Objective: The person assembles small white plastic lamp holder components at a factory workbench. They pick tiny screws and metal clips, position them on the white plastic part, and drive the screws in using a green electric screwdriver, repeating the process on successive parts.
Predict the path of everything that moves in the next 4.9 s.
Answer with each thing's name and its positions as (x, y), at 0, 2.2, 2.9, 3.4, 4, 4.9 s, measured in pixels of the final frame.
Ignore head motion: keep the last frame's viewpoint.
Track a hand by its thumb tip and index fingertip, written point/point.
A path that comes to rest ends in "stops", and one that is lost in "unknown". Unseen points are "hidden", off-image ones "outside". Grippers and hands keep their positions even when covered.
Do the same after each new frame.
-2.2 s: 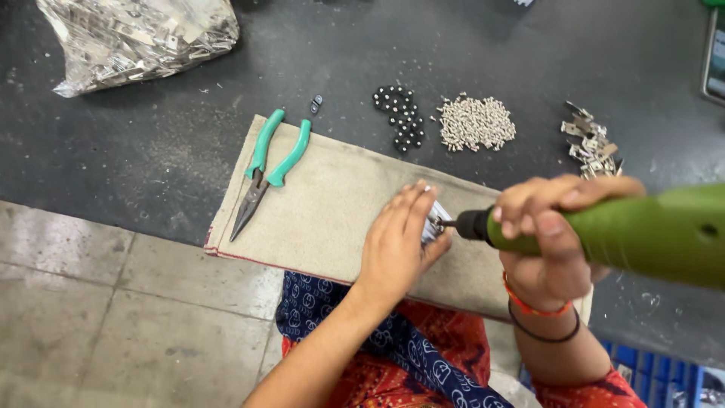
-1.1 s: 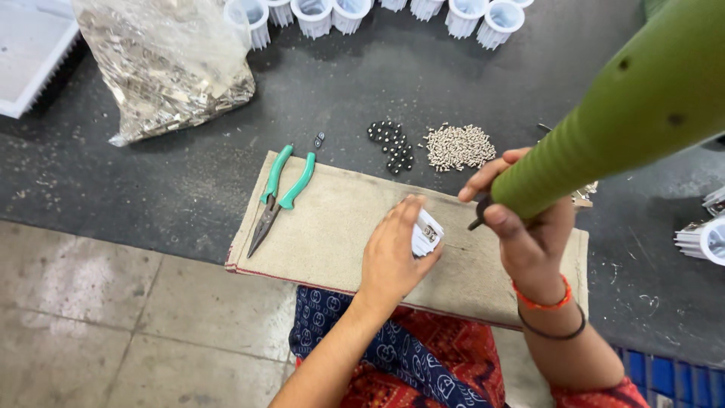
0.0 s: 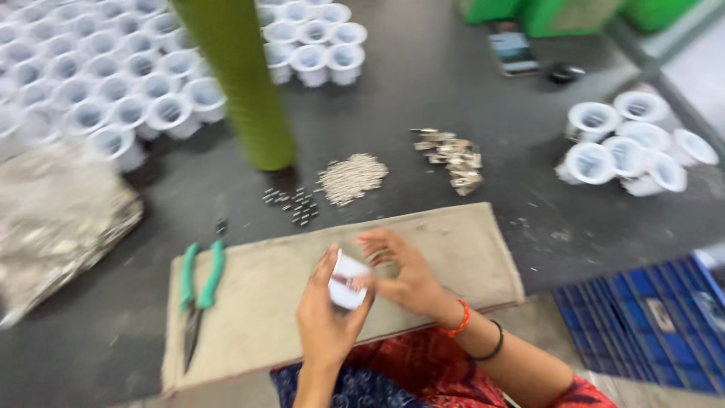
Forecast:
white plastic lamp holder: (309, 65) (309, 65) (309, 65) (307, 93) (329, 264) (339, 275)
right hand: (360, 287)/(360, 245) (444, 248)/(451, 238) (387, 286)/(388, 274) (387, 286)/(388, 276) (394, 275)/(395, 265) (399, 270)/(399, 262)

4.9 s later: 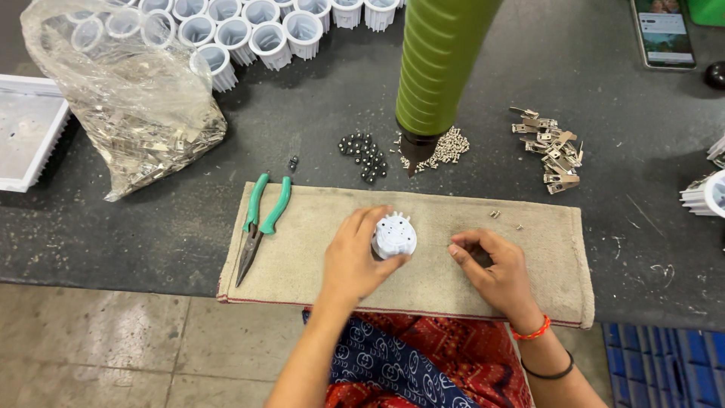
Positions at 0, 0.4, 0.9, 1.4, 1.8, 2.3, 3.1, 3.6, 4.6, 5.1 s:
green electric screwdriver: (439, 68) (439, 68) (481, 95) (541, 104) (525, 117) (506, 120) (496, 142) (493, 139) (484, 104) (547, 116)
white plastic lamp holder: (394, 237) (399, 231) (406, 228) stops
left hand: (407, 257)/(388, 209) (422, 244)/(385, 213) (363, 176)/(358, 168) (369, 180)/(367, 173) (372, 182)/(368, 172) (366, 177)/(363, 170) (363, 174)/(365, 160) (362, 175)/(362, 161) (365, 168)/(362, 159) (407, 226)/(407, 215)
right hand: (455, 251)/(457, 243) (531, 167)/(537, 138) (411, 126)/(426, 89) (451, 153)/(467, 130) (449, 158)/(464, 134) (438, 153)/(457, 127) (457, 154)/(477, 122) (446, 157)/(465, 129) (412, 160)/(429, 130) (464, 153)/(489, 121)

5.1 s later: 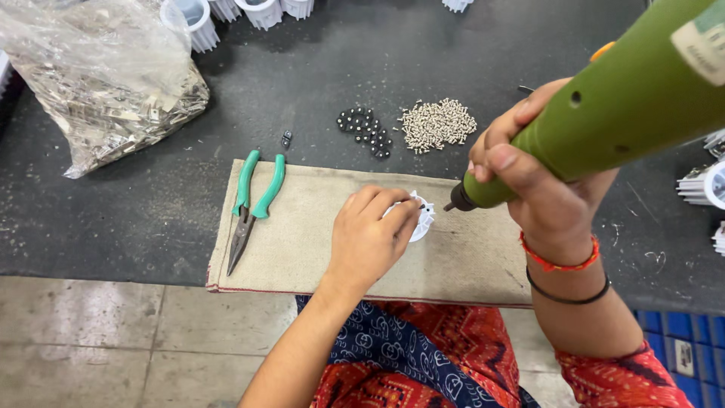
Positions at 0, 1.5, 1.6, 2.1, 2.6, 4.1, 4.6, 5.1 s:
green electric screwdriver: (600, 113) (557, 118) (557, 112) (544, 123) (547, 122) (564, 123) (551, 121) (579, 129)
right hand: (498, 147)/(531, 114) (458, 155)/(488, 122) (460, 152)/(490, 115) (461, 150)/(495, 111) (461, 150)/(496, 110) (466, 150)/(504, 115) (454, 157)/(488, 118) (504, 144)/(541, 103)

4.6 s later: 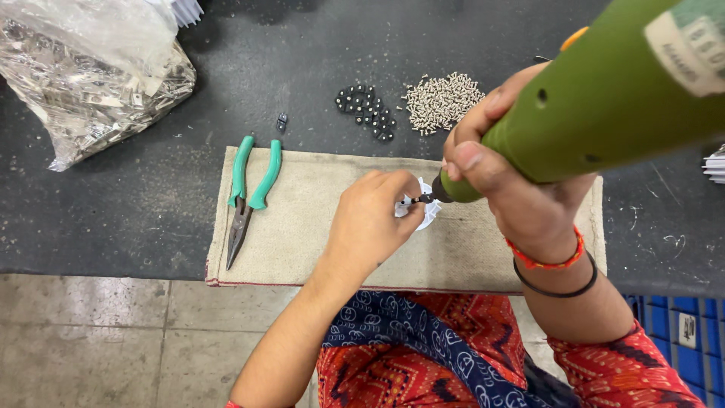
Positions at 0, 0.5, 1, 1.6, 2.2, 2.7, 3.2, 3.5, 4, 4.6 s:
green electric screwdriver: (578, 108) (611, 118) (606, 101) (581, 99) (575, 95) (569, 112) (556, 99) (566, 106) (577, 118) (565, 128)
left hand: (420, 207)/(413, 196) (417, 207)/(413, 192) (417, 207)/(416, 195) (418, 204)/(410, 192) (420, 205)/(411, 197) (417, 204)/(408, 196) (420, 206)/(409, 200) (421, 208)/(411, 197) (430, 224)/(417, 190) (434, 224)/(409, 175)
right hand: (464, 147)/(503, 103) (521, 134)/(567, 87) (498, 132)/(538, 98) (466, 144)/(499, 109) (464, 140)/(498, 101) (457, 143)/(492, 107) (452, 133)/(480, 95) (461, 137)/(498, 102) (492, 136)/(534, 95) (499, 130)/(541, 96)

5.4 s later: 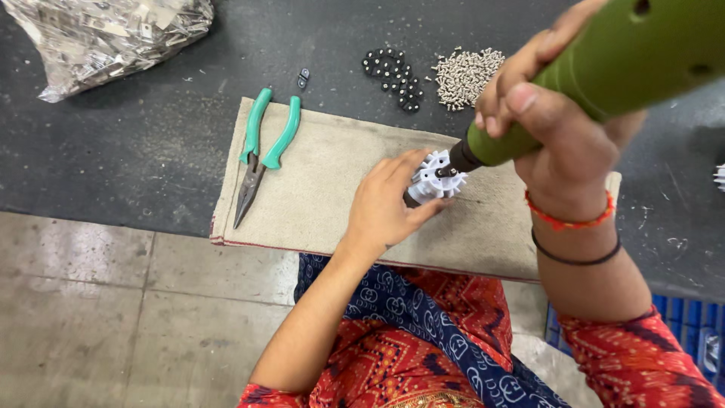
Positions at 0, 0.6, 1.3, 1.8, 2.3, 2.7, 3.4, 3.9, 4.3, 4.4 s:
green electric screwdriver: (595, 70) (685, 87) outside outside (695, 95) (663, 68) outside stops
white plastic lamp holder: (435, 179) (428, 186) (447, 192) (434, 186) (435, 185) (434, 186) (424, 189) stops
left hand: (446, 202)/(428, 149) (444, 203)/(422, 162) (449, 214)/(443, 164) (434, 209)/(429, 161) (437, 208)/(433, 156) (431, 210)/(431, 155) (441, 212)/(420, 144) stops
right hand: (523, 94)/(554, 57) (673, 59)/(673, 44) (656, 79)/(674, 30) (559, 141)/(578, 108) (537, 136)/(560, 103) (513, 115)/(526, 85) (468, 170)/(470, 153) (577, 103)/(564, 82) (588, 85)/(585, 70) (594, 89)/(594, 76)

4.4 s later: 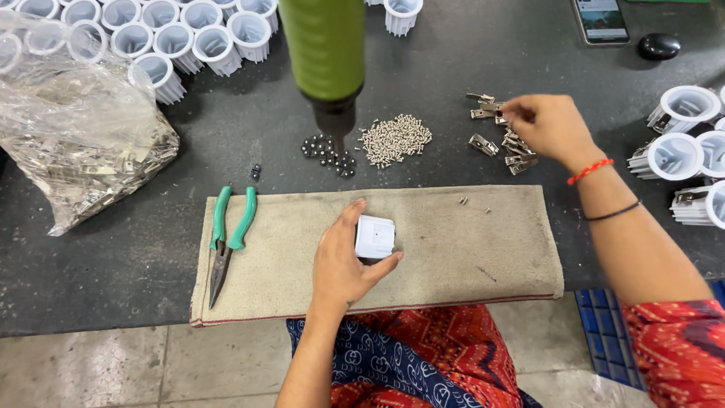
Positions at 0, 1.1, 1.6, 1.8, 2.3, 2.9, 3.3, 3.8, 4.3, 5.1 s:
metal clip: (493, 108) (428, 234) (396, 222) (383, 230) (380, 232) (383, 236) (383, 235) (384, 234) (383, 231) (377, 231)
left hand: (397, 256)/(360, 201) (400, 255)/(358, 200) (397, 253)/(354, 197) (394, 254)/(355, 198) (391, 256)/(359, 197) (393, 241)/(372, 200) (394, 240)/(373, 196) (396, 240)/(379, 196) (395, 241)/(378, 198) (390, 245)/(367, 207)
right hand: (503, 121)/(501, 111) (448, 249)/(445, 237) (408, 241)/(408, 218) (388, 244)/(384, 221) (387, 245)/(383, 227) (411, 187)/(409, 183) (420, 160)/(403, 141) (413, 166)/(411, 163) (399, 232)/(393, 222) (388, 238)/(383, 229)

